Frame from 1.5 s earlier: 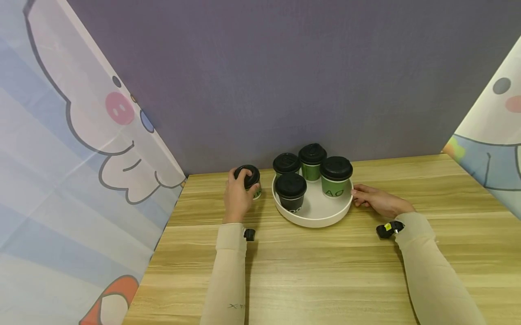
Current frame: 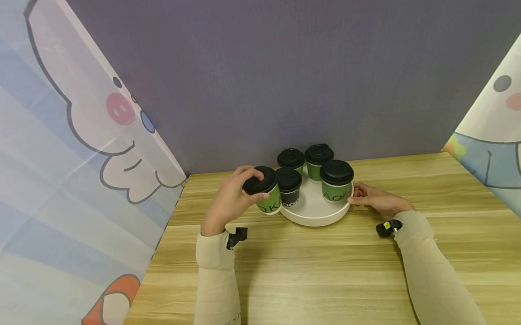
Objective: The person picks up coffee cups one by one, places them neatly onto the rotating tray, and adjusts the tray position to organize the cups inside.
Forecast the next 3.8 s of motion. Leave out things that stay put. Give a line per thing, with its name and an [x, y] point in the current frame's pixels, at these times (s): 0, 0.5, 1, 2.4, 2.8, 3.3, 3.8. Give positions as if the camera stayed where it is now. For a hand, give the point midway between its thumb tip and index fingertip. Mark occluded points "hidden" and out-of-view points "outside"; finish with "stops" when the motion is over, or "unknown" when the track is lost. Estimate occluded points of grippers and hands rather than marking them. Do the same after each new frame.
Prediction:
green coffee cup with black lid: [264, 190] [276, 191] [290, 190] [311, 195] stops
left hand: [265, 190] [277, 195] [292, 196] [318, 203] [320, 202] stops

